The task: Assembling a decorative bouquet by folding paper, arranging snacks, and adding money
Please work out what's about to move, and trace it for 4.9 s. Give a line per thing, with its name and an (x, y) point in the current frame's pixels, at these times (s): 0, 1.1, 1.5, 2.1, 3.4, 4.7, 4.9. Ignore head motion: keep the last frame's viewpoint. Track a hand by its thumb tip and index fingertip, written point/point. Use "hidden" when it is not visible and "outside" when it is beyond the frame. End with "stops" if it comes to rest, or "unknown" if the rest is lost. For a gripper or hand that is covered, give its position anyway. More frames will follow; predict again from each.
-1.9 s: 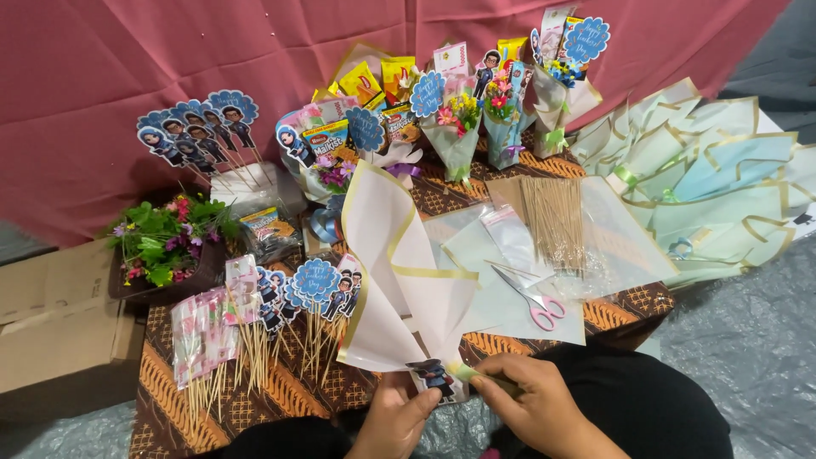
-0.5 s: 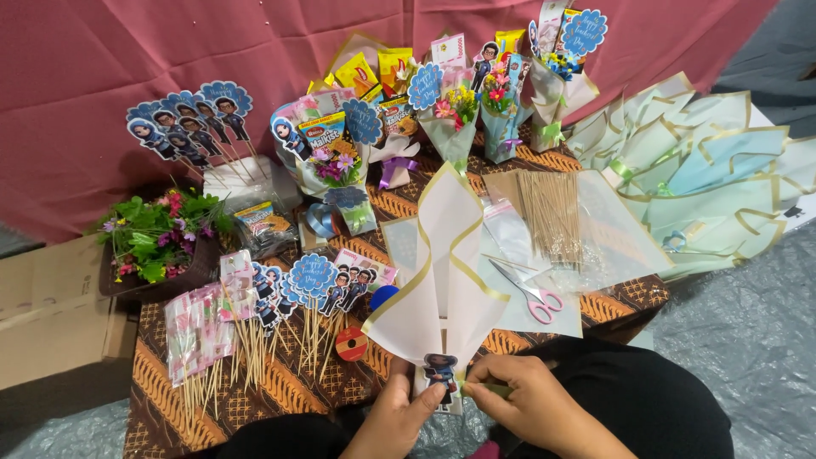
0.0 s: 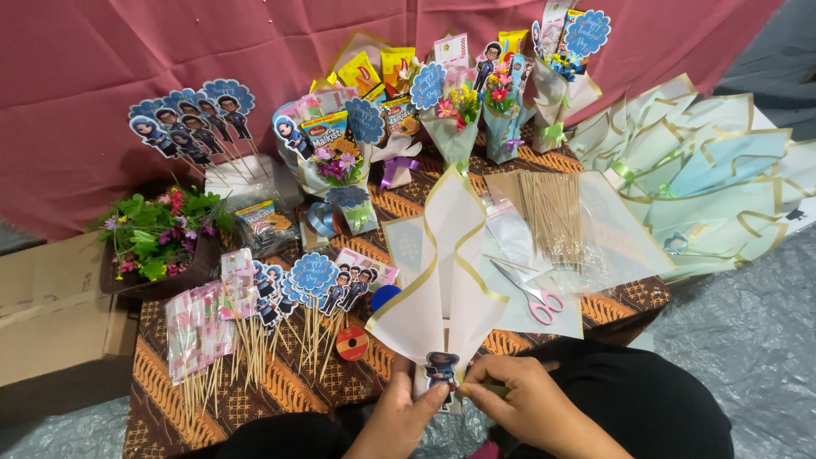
white gold-edged paper bouquet cone with cartoon figure: (441, 300) (424, 293) (437, 294) (514, 325) (441, 302) (432, 303) (433, 301)
light green ribbon strip: (462, 386) (464, 378) (450, 395) (470, 394) (451, 405) (432, 381) (433, 380)
left hand: (437, 389)/(424, 343) (427, 384)/(427, 347) (419, 388)/(436, 362) (447, 386)/(441, 351) (449, 415)/(448, 395) (423, 394)/(422, 385) (425, 398)/(423, 383)
right hand: (467, 394)/(470, 393) (472, 379)/(475, 383) (473, 367)/(473, 365) (482, 408)/(466, 385) (478, 373)/(455, 352) (468, 384)/(449, 360) (466, 383)/(449, 359)

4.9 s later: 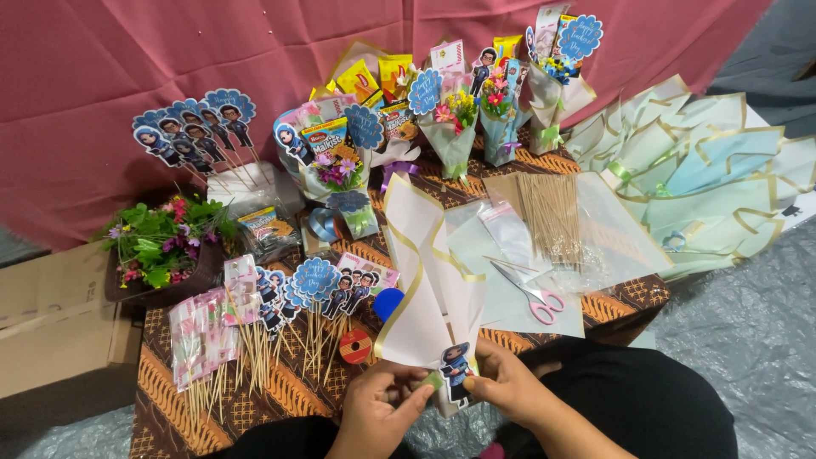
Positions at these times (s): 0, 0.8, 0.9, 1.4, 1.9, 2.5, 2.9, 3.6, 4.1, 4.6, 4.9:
white gold-edged paper bouquet cone with cartoon figure: (433, 301) (431, 296) (430, 296) (419, 309) (436, 296) (426, 298) (436, 293) (440, 291) stops
light green ribbon strip: (435, 379) (466, 370) (465, 370) (463, 381) (434, 380) (424, 381) (430, 375) (426, 374) stops
left hand: (428, 396)/(425, 381) (425, 399)/(423, 390) (427, 399)/(425, 389) (428, 406)/(420, 387) (425, 379)/(404, 329) (440, 396)/(422, 346) (436, 387)/(413, 338) (439, 383)/(416, 337) (434, 379)/(413, 345) stops

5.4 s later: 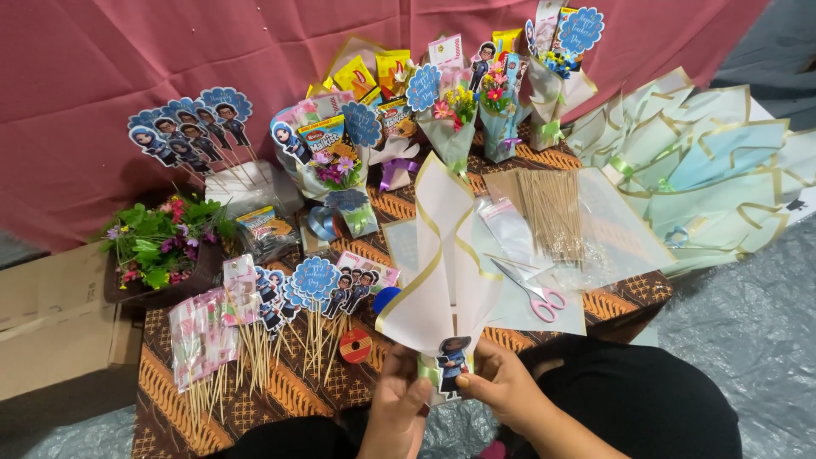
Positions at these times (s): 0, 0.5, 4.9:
white gold-edged paper bouquet cone with cartoon figure: (444, 286) (438, 288) (361, 358)
light green ribbon strip: (427, 366) (428, 375) (448, 404)
right hand: (458, 381)/(454, 362) (457, 382)/(452, 365) (449, 414)/(463, 356)

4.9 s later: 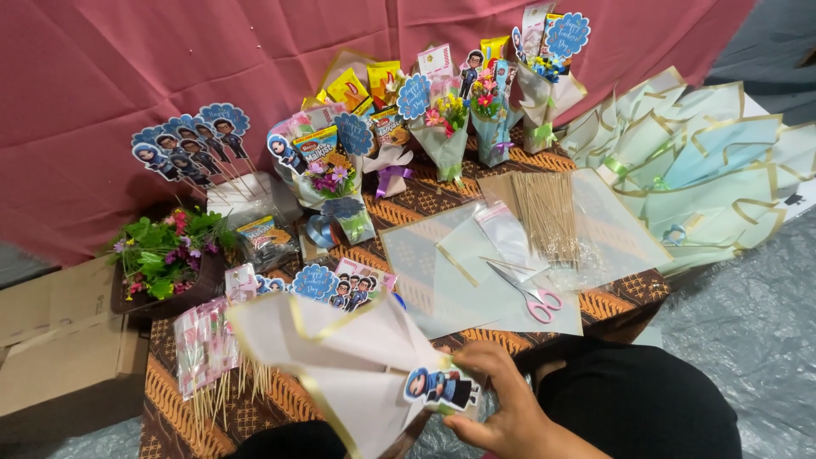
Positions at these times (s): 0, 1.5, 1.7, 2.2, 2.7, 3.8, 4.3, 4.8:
white gold-edged paper bouquet cone with cartoon figure: (357, 363) (415, 300) (412, 295) (400, 303) (401, 303) (394, 296) (395, 298) (372, 333)
light green ribbon strip: (444, 407) (459, 352) (458, 349) (454, 365) (452, 373) (441, 369) (448, 369) (461, 382)
right hand: (445, 417)/(458, 359) (451, 378)/(444, 350) (450, 376)/(445, 346) (453, 378)/(444, 347) (454, 368)/(441, 349) (448, 379)/(448, 344) (447, 373)/(452, 346) (449, 405)/(463, 360)

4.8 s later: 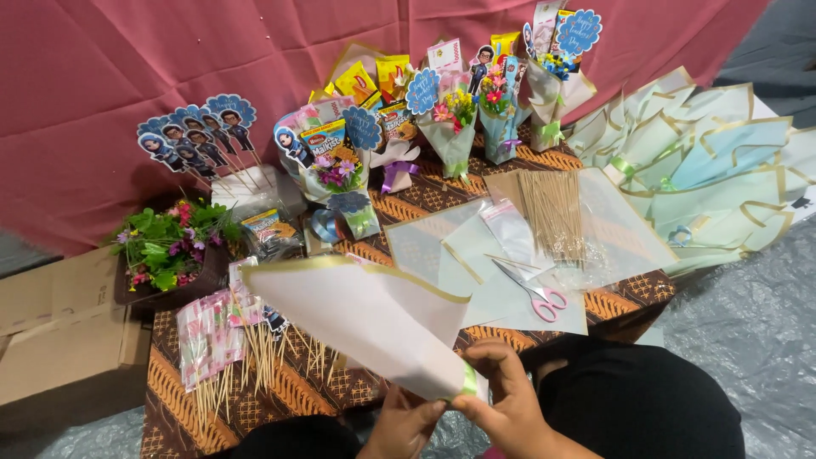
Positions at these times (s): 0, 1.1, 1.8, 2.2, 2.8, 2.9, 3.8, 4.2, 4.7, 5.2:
white gold-edged paper bouquet cone with cartoon figure: (380, 329) (423, 427) (428, 428) (420, 430) (333, 402) (377, 350) (406, 297) (422, 298) (451, 306) (451, 314)
light green ribbon strip: (468, 380) (452, 397) (454, 436) (451, 436) (451, 405) (450, 381) (423, 374) (425, 373) (440, 378) (450, 365)
left hand: (440, 408)/(435, 364) (422, 425)/(421, 409) (443, 448)/(418, 433) (439, 449)/(416, 430) (436, 422)/(438, 388) (441, 422)/(448, 380) (434, 389)/(430, 363) (436, 388)/(431, 358) (449, 391)/(442, 348) (455, 380)/(442, 347)
right hand: (456, 402)/(470, 358) (459, 420)/(459, 407) (459, 434)/(452, 426) (451, 444)/(452, 424) (447, 425)/(449, 339) (448, 400)/(469, 332) (447, 394)/(457, 352) (469, 358)/(461, 323) (457, 358)/(454, 358) (461, 351)/(456, 359)

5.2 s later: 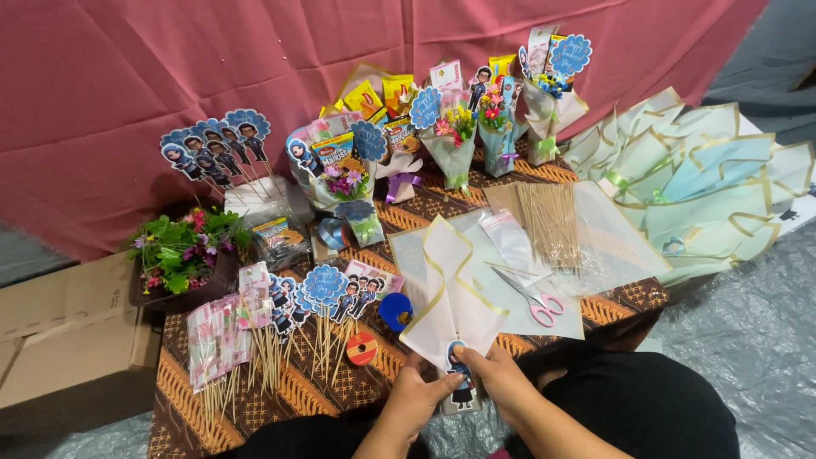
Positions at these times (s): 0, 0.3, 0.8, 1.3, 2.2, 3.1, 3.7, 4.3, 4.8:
white gold-edged paper bouquet cone with cartoon figure: (453, 316) (420, 303) (436, 281) (434, 283) (401, 304) (430, 277) (447, 309) (440, 319) (440, 319)
light green ribbon strip: (451, 365) (457, 357) (467, 345) (437, 351) (419, 388) (449, 350) (447, 357) (445, 366) (445, 366)
left hand: (457, 380)/(444, 349) (429, 353)/(425, 339) (433, 360)/(423, 331) (440, 364)/(430, 340) (408, 387)/(442, 360) (425, 356)/(439, 335) (443, 359)/(429, 332) (405, 327)/(383, 315) (420, 309)/(394, 300)
right hand: (462, 351)/(457, 360) (452, 380)/(440, 347) (465, 366)/(460, 331) (463, 370)/(461, 331) (448, 411)/(456, 350) (464, 363)/(467, 332) (461, 352)/(461, 344) (472, 319)/(492, 301) (470, 298)/(476, 283)

